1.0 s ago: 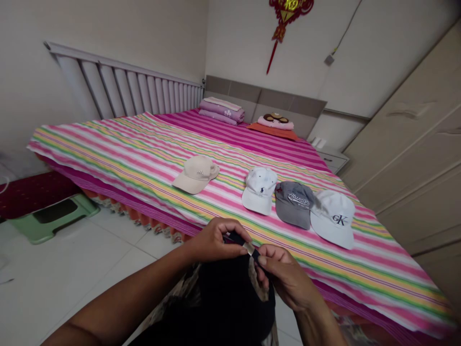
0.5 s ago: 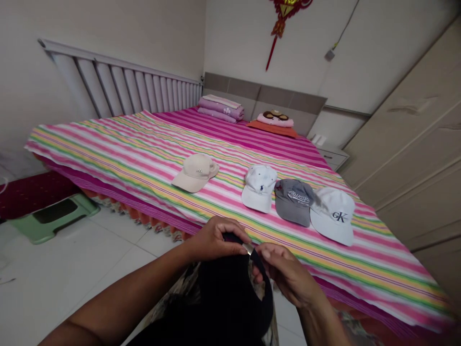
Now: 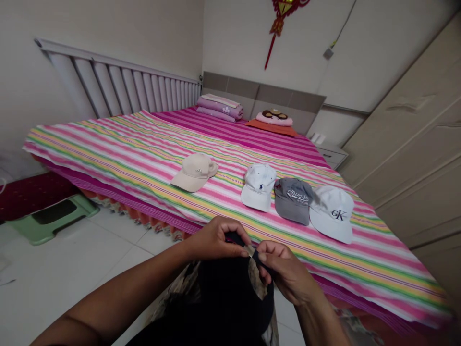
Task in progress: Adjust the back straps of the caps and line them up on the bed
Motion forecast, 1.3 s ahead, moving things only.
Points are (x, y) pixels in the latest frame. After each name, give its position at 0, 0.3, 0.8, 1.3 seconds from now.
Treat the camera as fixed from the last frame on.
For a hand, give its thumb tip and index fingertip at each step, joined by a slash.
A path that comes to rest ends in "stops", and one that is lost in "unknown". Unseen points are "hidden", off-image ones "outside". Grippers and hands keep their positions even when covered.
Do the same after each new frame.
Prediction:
left hand: (248, 255)/(249, 245) (247, 223)/(247, 234) (254, 244)/(247, 243) (249, 245)/(243, 249)
right hand: (256, 252)/(258, 260) (256, 251)/(258, 259) (256, 249)/(259, 257) (264, 240)/(256, 254)

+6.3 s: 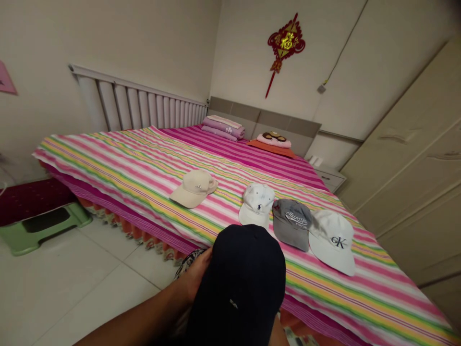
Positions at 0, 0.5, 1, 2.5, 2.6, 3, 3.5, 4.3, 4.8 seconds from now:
navy baseball cap: (241, 284) (235, 277) (219, 251) (224, 194) stops
beige baseball cap: (194, 187) (194, 187) (194, 187) (194, 187) (194, 187) (191, 187) (184, 183) (235, 282) (242, 314)
left hand: (224, 245)/(239, 260) (203, 287)/(215, 271) (197, 246)/(205, 232) (209, 198)/(207, 194) (197, 201)/(195, 198) (183, 199)/(182, 198) (185, 212)/(181, 200) (203, 241)/(214, 249) (223, 257)/(229, 256)

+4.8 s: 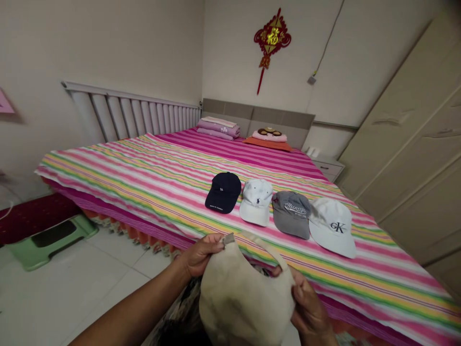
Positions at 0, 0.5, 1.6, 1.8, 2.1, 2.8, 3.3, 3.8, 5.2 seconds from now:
beige baseball cap: (243, 296) (235, 308) (222, 300) stops
left hand: (224, 248)/(230, 248) (232, 262)/(234, 260) (228, 246)/(230, 247) (227, 246)/(229, 248) (227, 247)/(229, 248) (231, 251)/(232, 250) (235, 251)/(233, 253) (236, 254)/(236, 250) (236, 263)/(240, 249)
right hand: (294, 288)/(276, 272) (291, 268)/(280, 275) (252, 257)/(253, 269) (249, 258)/(250, 271) (248, 257)/(249, 271) (246, 254)/(248, 266) stops

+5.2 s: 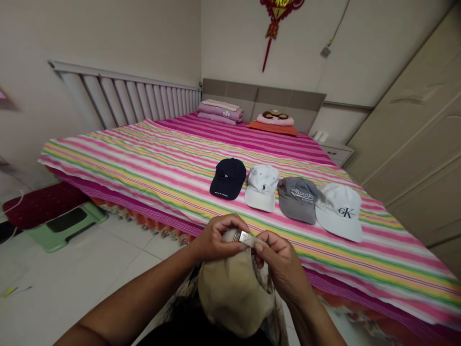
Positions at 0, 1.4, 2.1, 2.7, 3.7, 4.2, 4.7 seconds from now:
beige baseball cap: (234, 286) (231, 286) (230, 291) (229, 291) (226, 293) stops
left hand: (246, 248)/(249, 235) (244, 247)/(245, 234) (241, 239)/(235, 243) (240, 235)/(234, 239) (245, 247)/(238, 250) (241, 250)/(237, 253) (248, 259)/(243, 261)
right hand: (255, 240)/(259, 250) (255, 241)/(258, 251) (245, 252)/(244, 244) (249, 255)/(245, 248) (244, 257)/(242, 247) (248, 262)/(243, 256) (251, 250)/(248, 248)

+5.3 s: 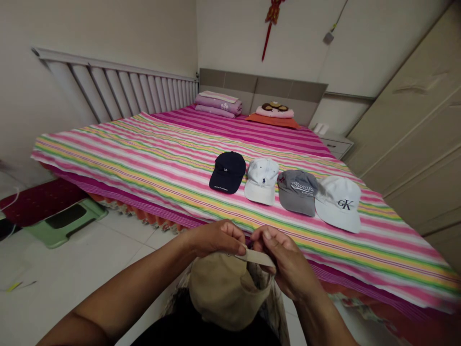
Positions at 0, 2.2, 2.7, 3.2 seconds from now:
beige baseball cap: (227, 287) (216, 226) (219, 224) (218, 233)
right hand: (263, 227)/(254, 238) (259, 209)/(243, 207) (264, 207)/(252, 204) (253, 214)/(244, 212)

